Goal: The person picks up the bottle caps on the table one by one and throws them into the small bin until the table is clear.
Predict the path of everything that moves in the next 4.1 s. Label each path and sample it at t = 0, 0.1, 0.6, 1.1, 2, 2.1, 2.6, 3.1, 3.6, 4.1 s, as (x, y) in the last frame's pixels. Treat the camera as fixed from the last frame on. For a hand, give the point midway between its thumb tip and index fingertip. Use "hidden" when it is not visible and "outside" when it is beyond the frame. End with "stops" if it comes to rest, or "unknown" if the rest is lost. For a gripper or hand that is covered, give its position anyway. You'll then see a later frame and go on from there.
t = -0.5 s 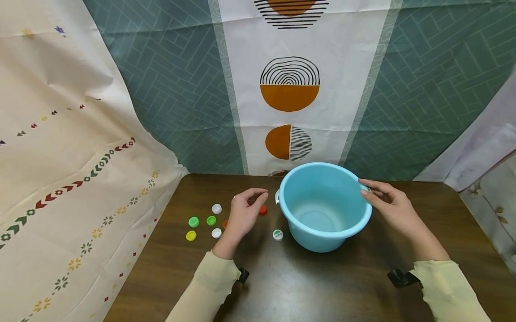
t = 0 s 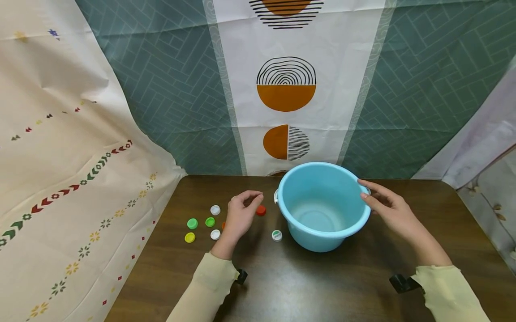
red bottle cap: (261, 210) (261, 210) (261, 210) (261, 210) (260, 210) (260, 209) (256, 204) (250, 190) (250, 171) (263, 165)
left hand: (260, 196) (258, 195) (232, 183) (251, 197) (261, 212) (261, 212) (256, 206) (250, 191) (250, 172) (264, 167)

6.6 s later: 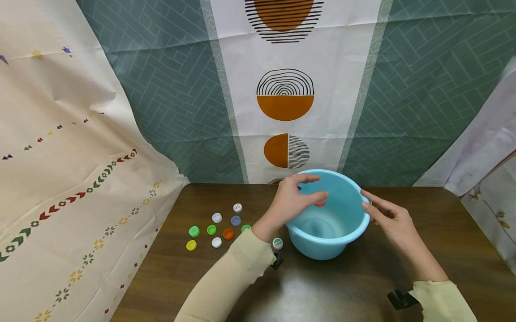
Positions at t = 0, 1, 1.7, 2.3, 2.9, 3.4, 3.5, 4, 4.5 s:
red bottle cap: (320, 202) (304, 215) stops
left hand: (322, 187) (296, 177) (267, 196) (273, 224) (277, 237) (277, 241) (277, 241) (276, 242) (272, 240)

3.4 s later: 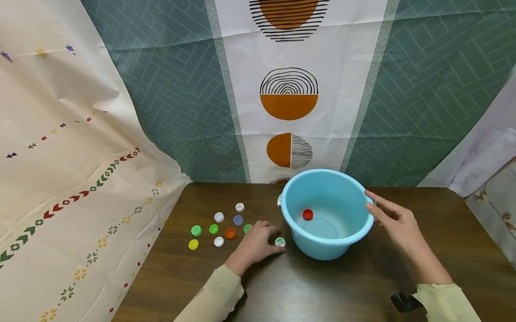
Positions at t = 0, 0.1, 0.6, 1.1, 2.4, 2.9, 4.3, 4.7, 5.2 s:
white bottle cap with green logo: (280, 242) (280, 242) (280, 241) (277, 238) (259, 197) (258, 185) (286, 177) (296, 177) (309, 180)
left hand: (280, 241) (280, 241) (279, 242) (275, 240) (258, 198) (257, 186) (287, 177) (296, 178) (310, 181)

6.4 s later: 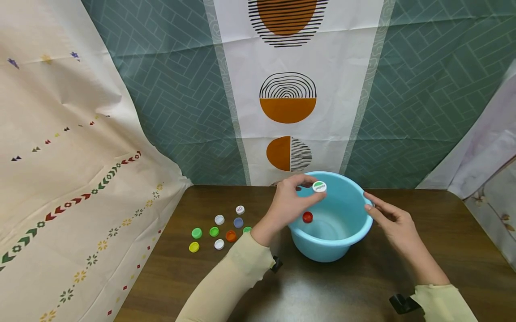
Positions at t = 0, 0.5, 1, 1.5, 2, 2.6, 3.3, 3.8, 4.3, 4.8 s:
white bottle cap with green logo: (319, 187) (318, 234) stops
left hand: (320, 189) (320, 188) (315, 185) (283, 184) (256, 207) (248, 228) (246, 239) (248, 238) stops

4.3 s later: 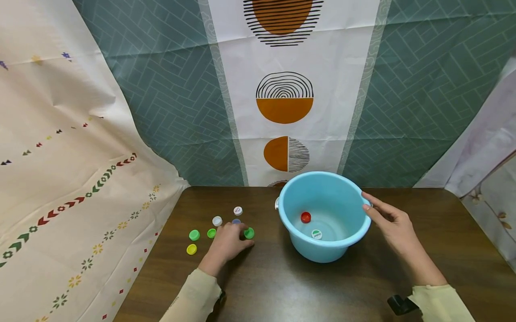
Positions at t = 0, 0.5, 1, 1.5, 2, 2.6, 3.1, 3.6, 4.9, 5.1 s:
green bottle cap: (249, 233) (249, 233) (251, 234) (251, 234) (245, 218) (245, 202) (251, 191) (266, 183) (301, 178) (305, 178)
left hand: (248, 237) (248, 236) (251, 235) (250, 237) (245, 220) (245, 203) (252, 191) (267, 183) (303, 178) (307, 178)

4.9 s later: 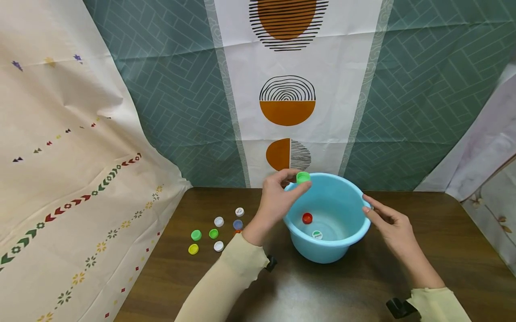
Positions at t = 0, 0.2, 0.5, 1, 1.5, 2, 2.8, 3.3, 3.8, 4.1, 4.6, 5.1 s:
green bottle cap: (303, 178) (307, 178) (312, 179) (319, 179) (322, 178) (315, 234) hidden hidden hidden hidden hidden hidden
left hand: (305, 178) (309, 179) (315, 179) (321, 181) (325, 180) (326, 180) (316, 179) (295, 176) (267, 180) (252, 189) (236, 210) (237, 220)

